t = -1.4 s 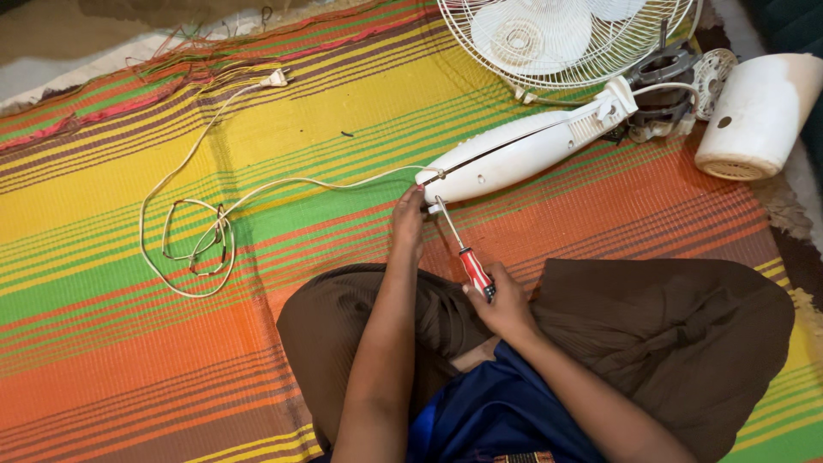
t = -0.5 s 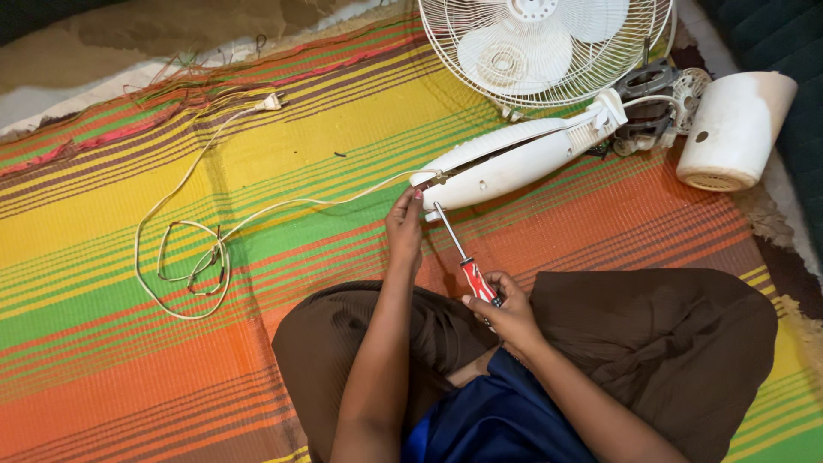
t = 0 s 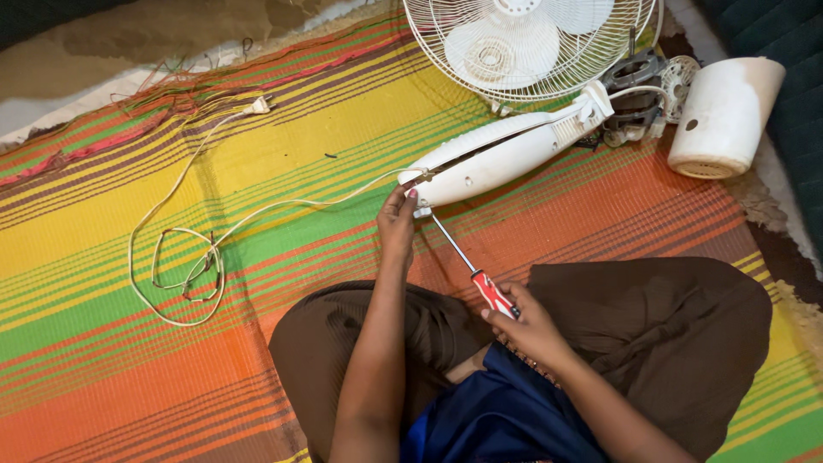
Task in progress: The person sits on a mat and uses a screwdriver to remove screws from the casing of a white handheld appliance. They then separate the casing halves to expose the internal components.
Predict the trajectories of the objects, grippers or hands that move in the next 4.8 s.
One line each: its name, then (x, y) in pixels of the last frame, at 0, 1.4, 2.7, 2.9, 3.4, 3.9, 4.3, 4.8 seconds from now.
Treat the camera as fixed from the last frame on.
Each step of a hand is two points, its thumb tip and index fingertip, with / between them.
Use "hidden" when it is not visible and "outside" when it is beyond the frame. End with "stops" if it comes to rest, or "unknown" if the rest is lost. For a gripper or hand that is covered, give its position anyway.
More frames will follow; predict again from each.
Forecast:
screwdriver with flag-pattern handle: (480, 275) (518, 232) (497, 224) stops
left hand: (413, 192)/(416, 181) (427, 201)/(420, 189) (403, 174)/(404, 164) (402, 172)/(403, 162) (402, 190)/(398, 171) (415, 211)/(411, 202) (429, 227)/(425, 206) (435, 231)/(423, 209)
right hand: (485, 310)/(489, 293) (531, 230)/(529, 209) (508, 176)/(496, 181) (506, 177)/(495, 182) (493, 185)/(488, 188) (490, 179)/(485, 184) stops

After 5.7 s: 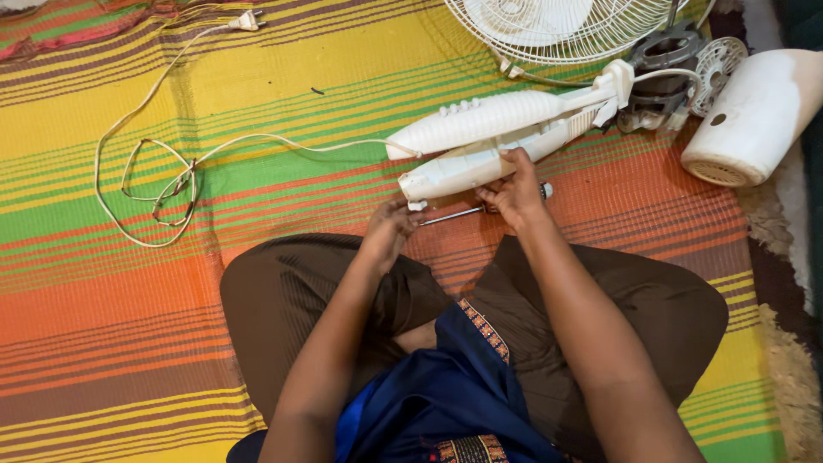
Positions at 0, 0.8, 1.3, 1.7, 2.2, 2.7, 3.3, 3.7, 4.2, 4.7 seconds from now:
white fan stand casing: (502, 139) (502, 130) (507, 121) (501, 118) (494, 126) (490, 131) (498, 136) (495, 134) (536, 107) (570, 91)
left hand: (410, 221)/(410, 196) (426, 189)/(428, 170) (434, 192)/(429, 159) (423, 173)/(415, 147) (419, 184)/(401, 147) (418, 186)/(394, 147) (435, 202)/(407, 146) (437, 197)/(382, 132) (474, 171)/(385, 85) (511, 153)/(428, 74)
right hand: (504, 151)/(492, 152) (511, 159)/(490, 150) (517, 155)/(499, 134) (506, 146)/(493, 146) (514, 170)/(572, 143) (491, 203)/(505, 154) (529, 189)/(541, 148) (546, 194)/(575, 152) (556, 157)/(553, 159) (453, 208)/(440, 192)

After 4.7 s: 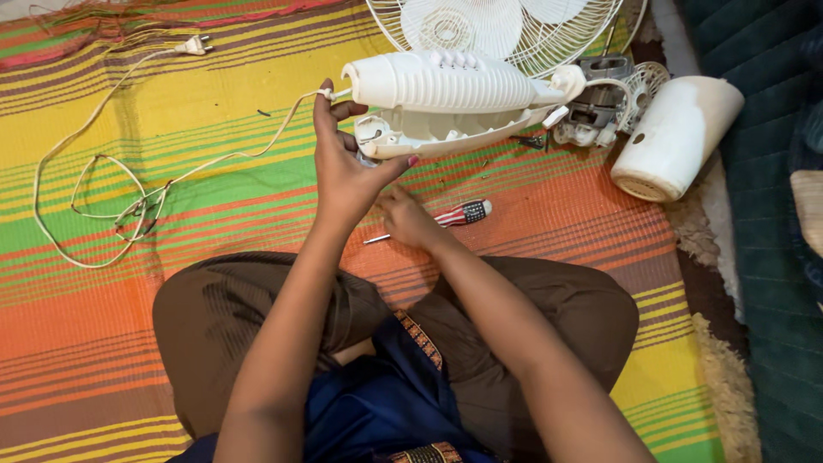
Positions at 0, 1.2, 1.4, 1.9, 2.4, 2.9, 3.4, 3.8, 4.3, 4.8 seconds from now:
white fan stand casing: (460, 100) (458, 114) (455, 133) (450, 159) (432, 154) (429, 159) (367, 173) (326, 180) (282, 193) (273, 167)
left hand: (411, 159)/(326, 82) (418, 171)/(331, 108) (426, 196)/(340, 136) (399, 207)/(348, 173) (344, 184)/(331, 176) (304, 192)/(316, 186) (230, 201)/(258, 192) (174, 202)/(208, 195) (133, 214)/(174, 214) (185, 205)/(175, 206)
right hand: (386, 219)/(371, 203) (536, 126)/(526, 122) (574, 126)/(540, 113) (546, 110)/(537, 102) (531, 115)/(545, 108) (505, 112)/(532, 112) (435, 131)/(469, 114) (386, 165)/(422, 140) (349, 198)/(371, 175) (397, 238)/(407, 209)

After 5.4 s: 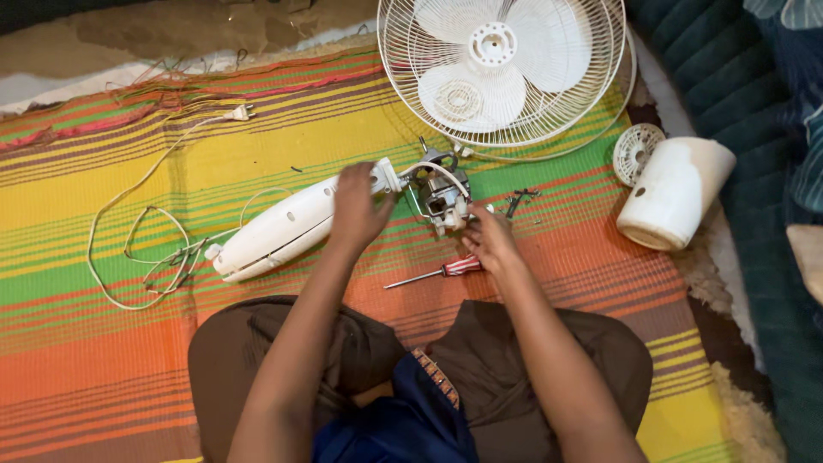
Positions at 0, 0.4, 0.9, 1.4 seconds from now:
white fan stand casing: (300, 224) (300, 218) (307, 236) (310, 265)
gray metal fan motor: (440, 192) (450, 185) (451, 187) (452, 207)
left hand: (389, 194)/(371, 164) (436, 192)/(422, 142) (432, 205)/(413, 144) (453, 235)/(401, 189)
right hand: (471, 205)/(473, 208) (458, 197)/(458, 202) (448, 211)/(466, 200) (494, 202)/(473, 199)

